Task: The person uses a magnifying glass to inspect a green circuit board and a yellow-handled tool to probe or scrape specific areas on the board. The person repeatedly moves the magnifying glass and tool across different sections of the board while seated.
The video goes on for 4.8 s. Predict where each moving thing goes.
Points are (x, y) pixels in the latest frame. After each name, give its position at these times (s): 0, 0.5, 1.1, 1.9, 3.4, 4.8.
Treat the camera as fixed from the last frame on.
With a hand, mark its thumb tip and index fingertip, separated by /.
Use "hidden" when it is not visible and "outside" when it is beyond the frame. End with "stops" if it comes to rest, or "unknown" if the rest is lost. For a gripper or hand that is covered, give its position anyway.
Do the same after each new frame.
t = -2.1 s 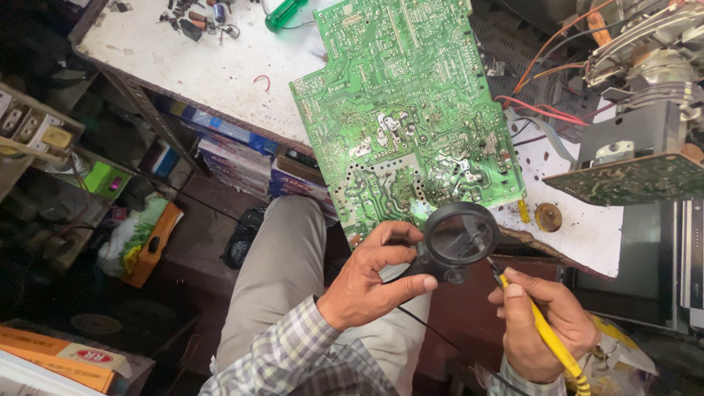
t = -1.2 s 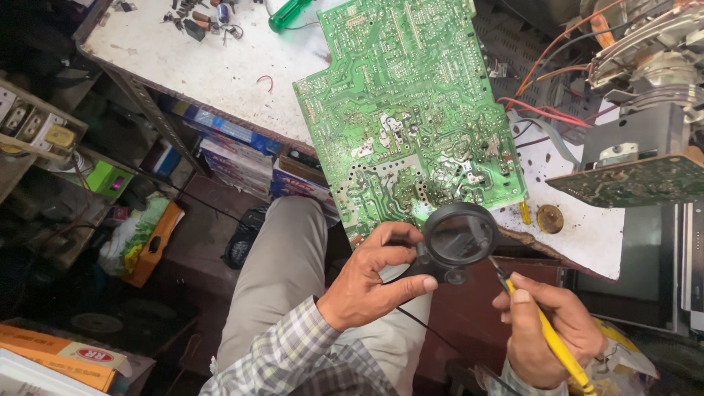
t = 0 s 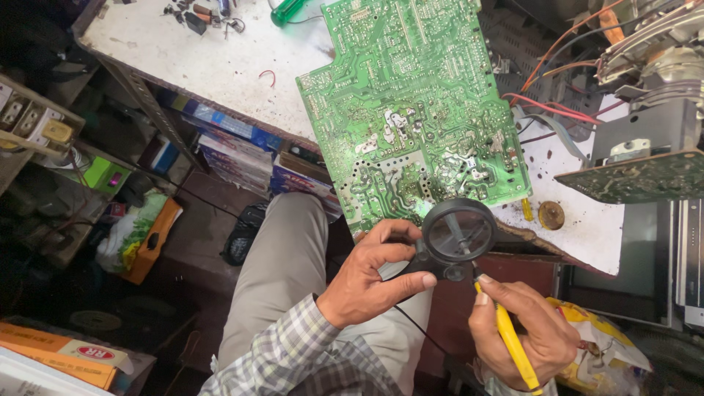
right hand: (486, 291)/(491, 274) (486, 292)/(489, 276) (479, 291)/(472, 287) (477, 288)/(475, 281) (481, 291)/(484, 276) (482, 294)/(485, 278)

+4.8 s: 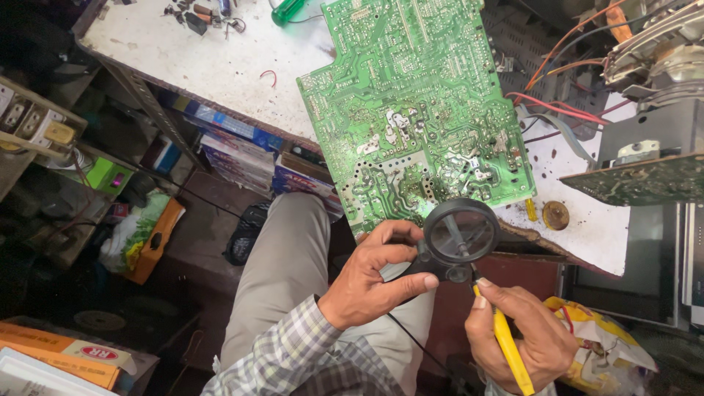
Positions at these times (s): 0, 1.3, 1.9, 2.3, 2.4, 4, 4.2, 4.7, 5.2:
yellow-handled soldering iron: (487, 299) (485, 300) (482, 302) (482, 302) (483, 302) (511, 310) (502, 308) stops
right hand: (487, 295)/(490, 280) (484, 295)/(488, 280) (479, 298)/(483, 282) (480, 299)/(485, 283) (479, 300)/(484, 284) (511, 295)/(509, 291) (507, 310)/(510, 301) (501, 306)/(506, 289) (504, 306)/(511, 290)

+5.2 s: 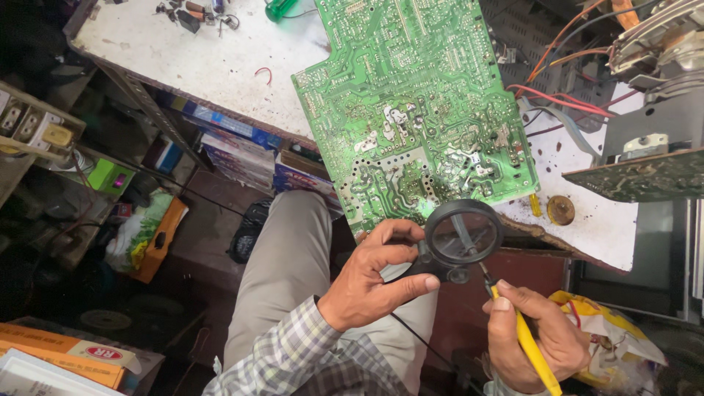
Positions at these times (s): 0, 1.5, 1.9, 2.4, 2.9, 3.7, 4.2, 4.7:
yellow-handled soldering iron: (504, 301) (553, 315) (575, 264) (576, 231) (545, 282) (508, 277) (583, 248) (611, 278)
small yellow screwdriver: (535, 204) (535, 204) (535, 204) (559, 206) (496, 247) (471, 248) (552, 211) (536, 200)
left hand: (432, 289)/(414, 270) (432, 289)/(416, 271) (424, 288)/(416, 269) (433, 285)/(423, 263) (445, 291)/(436, 267) (441, 288)/(434, 265) (438, 287)/(423, 269) (439, 290)/(423, 268)
right hand: (508, 305)/(515, 288) (566, 322)/(561, 316) (576, 263)/(578, 238) (548, 219)/(564, 216) (487, 269)/(521, 272) (458, 269)/(486, 262) (545, 229)/(570, 236) (630, 304)/(624, 278)

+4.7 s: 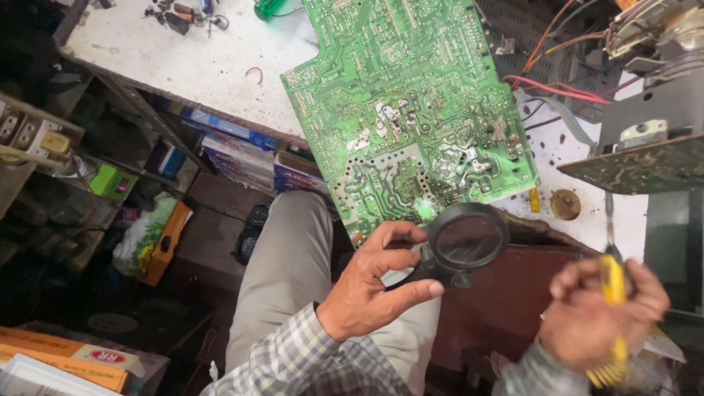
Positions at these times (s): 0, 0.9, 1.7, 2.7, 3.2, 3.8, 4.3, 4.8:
black magnifying glass: (460, 244) (456, 241) (458, 242) (445, 238) (447, 240) (455, 244) stops
yellow-handled soldering iron: (613, 277) (512, 300) (557, 310) (638, 260) (632, 258) (677, 243) (556, 283) (533, 267)
small yellow screwdriver: (533, 199) (533, 199) (533, 199) (606, 237) (601, 235) (630, 223) (501, 253) (491, 240)
right hand: (632, 305)/(626, 277) (518, 304)/(518, 290) (576, 308)/(568, 304) (601, 237)/(624, 239) (603, 238)/(620, 243) (643, 227)/(670, 230) (519, 265)/(547, 273) (492, 256)/(517, 261)

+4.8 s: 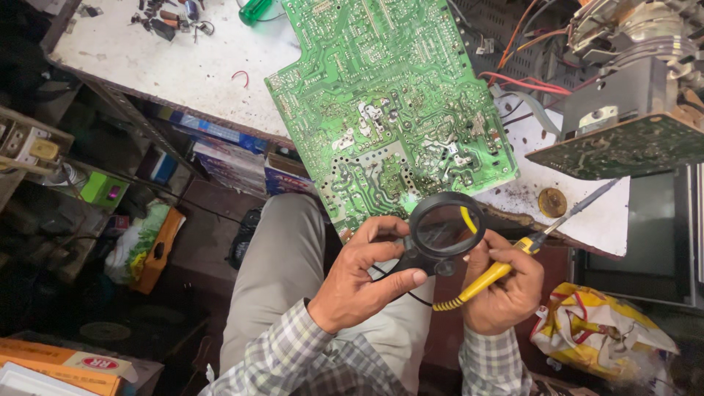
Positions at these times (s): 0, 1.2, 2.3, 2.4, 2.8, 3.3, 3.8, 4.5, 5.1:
yellow-handled soldering iron: (516, 255) (517, 258) (554, 268) (570, 261) (558, 217) (531, 303) (507, 290) stops
small yellow screwdriver: (474, 229) (470, 232) (503, 230) (529, 220) (518, 188) stops
right hand: (477, 247)/(501, 250) (482, 246)/(502, 252) (523, 243)/(543, 257) (542, 229)/(562, 242) (536, 194)/(549, 201) (549, 300)/(543, 296) (517, 285)/(516, 280) (525, 288)/(521, 284) (525, 286)/(520, 281)

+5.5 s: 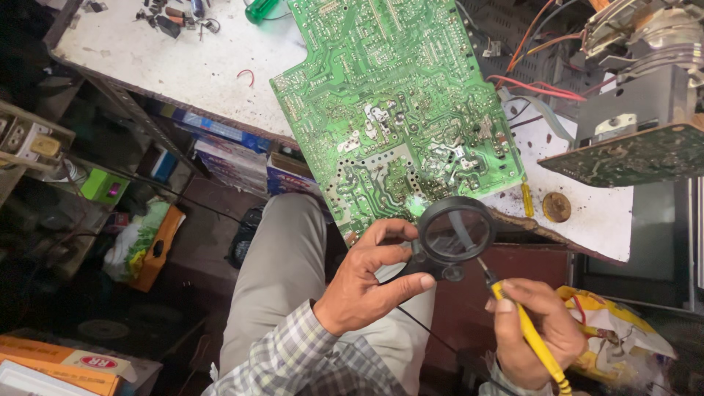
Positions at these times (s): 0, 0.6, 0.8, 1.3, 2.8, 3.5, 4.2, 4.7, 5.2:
right hand: (505, 298)/(510, 289) (498, 300)/(505, 287) (510, 301)/(513, 291) (518, 293)/(517, 286) (509, 296)/(511, 291) (525, 305)/(523, 305) (500, 301)/(506, 287) (495, 299)/(504, 284) (495, 298)/(503, 283)

